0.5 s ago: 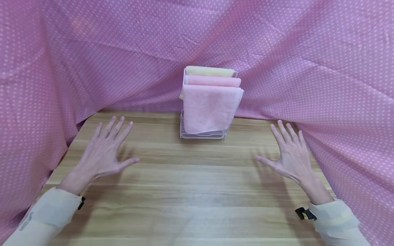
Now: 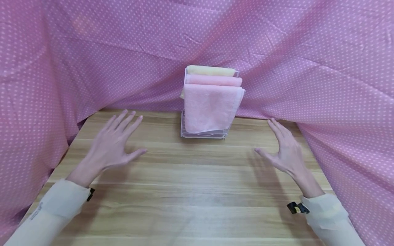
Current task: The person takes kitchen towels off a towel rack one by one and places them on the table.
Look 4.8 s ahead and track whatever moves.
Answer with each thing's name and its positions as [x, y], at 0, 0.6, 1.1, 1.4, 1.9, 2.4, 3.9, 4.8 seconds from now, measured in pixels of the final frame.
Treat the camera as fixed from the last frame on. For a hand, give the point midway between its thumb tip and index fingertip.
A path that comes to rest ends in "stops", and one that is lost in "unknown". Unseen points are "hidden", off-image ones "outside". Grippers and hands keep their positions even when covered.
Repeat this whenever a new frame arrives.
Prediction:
light pink towel: [212, 107] [212, 107] [212, 107] [212, 107] [212, 107] [212, 107] [209, 108] [208, 100]
left hand: [142, 133] [169, 120] [182, 106] [193, 99] [207, 89] [215, 89] [213, 90] [209, 78]
right hand: [259, 135] [255, 121] [253, 106] [252, 99] [246, 92] [241, 91] [239, 94] [240, 94]

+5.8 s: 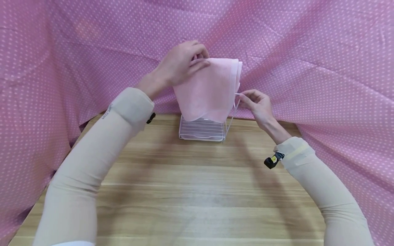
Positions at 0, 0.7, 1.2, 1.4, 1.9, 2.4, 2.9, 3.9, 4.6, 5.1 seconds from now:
light pink towel: [206, 88] [198, 80] [185, 81] [175, 86] [159, 106] [150, 127] [140, 148] [104, 180] [106, 180] [116, 173]
left hand: [205, 62] [190, 50] [176, 48] [168, 54] [151, 82] [141, 107] [133, 131] [98, 163] [105, 159] [119, 149]

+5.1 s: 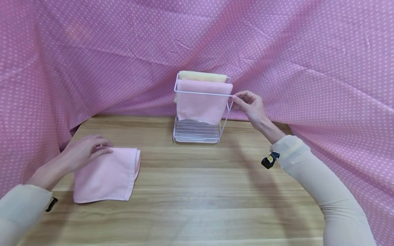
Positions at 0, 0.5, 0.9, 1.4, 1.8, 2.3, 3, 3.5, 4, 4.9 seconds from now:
left hand: [111, 150] [119, 148] [118, 148] [120, 149] [121, 146] [133, 126] [162, 103] [176, 96] [191, 83] [201, 84]

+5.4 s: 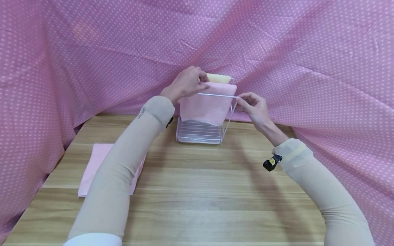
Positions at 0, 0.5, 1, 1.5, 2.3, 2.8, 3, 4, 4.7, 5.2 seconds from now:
pink towel: [206, 103] [206, 101] [206, 99] [207, 96] [207, 83] [205, 70] [205, 67] [192, 78] [178, 111] [174, 129]
left hand: [206, 86] [206, 84] [205, 81] [205, 78] [201, 62] [197, 47] [196, 45] [183, 45] [168, 86] [166, 110]

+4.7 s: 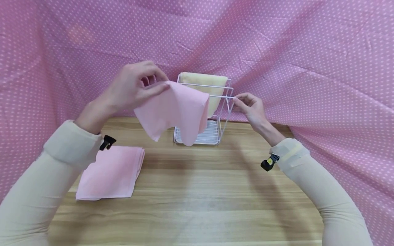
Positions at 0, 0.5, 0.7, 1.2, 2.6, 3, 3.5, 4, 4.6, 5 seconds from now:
pink towel: [175, 111] [171, 129] [172, 139] [174, 153] [164, 179] [165, 190] [167, 178] [168, 175] stops
left hand: [163, 86] [162, 110] [163, 120] [166, 137] [157, 165] [161, 170] [165, 155] [168, 152] [170, 150] [171, 151]

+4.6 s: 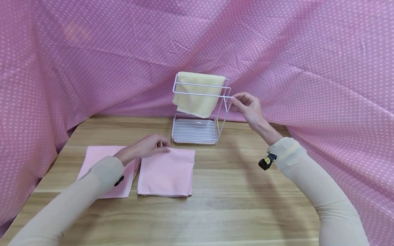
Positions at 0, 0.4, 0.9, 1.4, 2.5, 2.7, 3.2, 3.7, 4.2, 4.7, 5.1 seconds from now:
left hand: [168, 150] [169, 150] [168, 151] [168, 150] [170, 136] [169, 127] [164, 99] [174, 83] [190, 78] [195, 77] [195, 78]

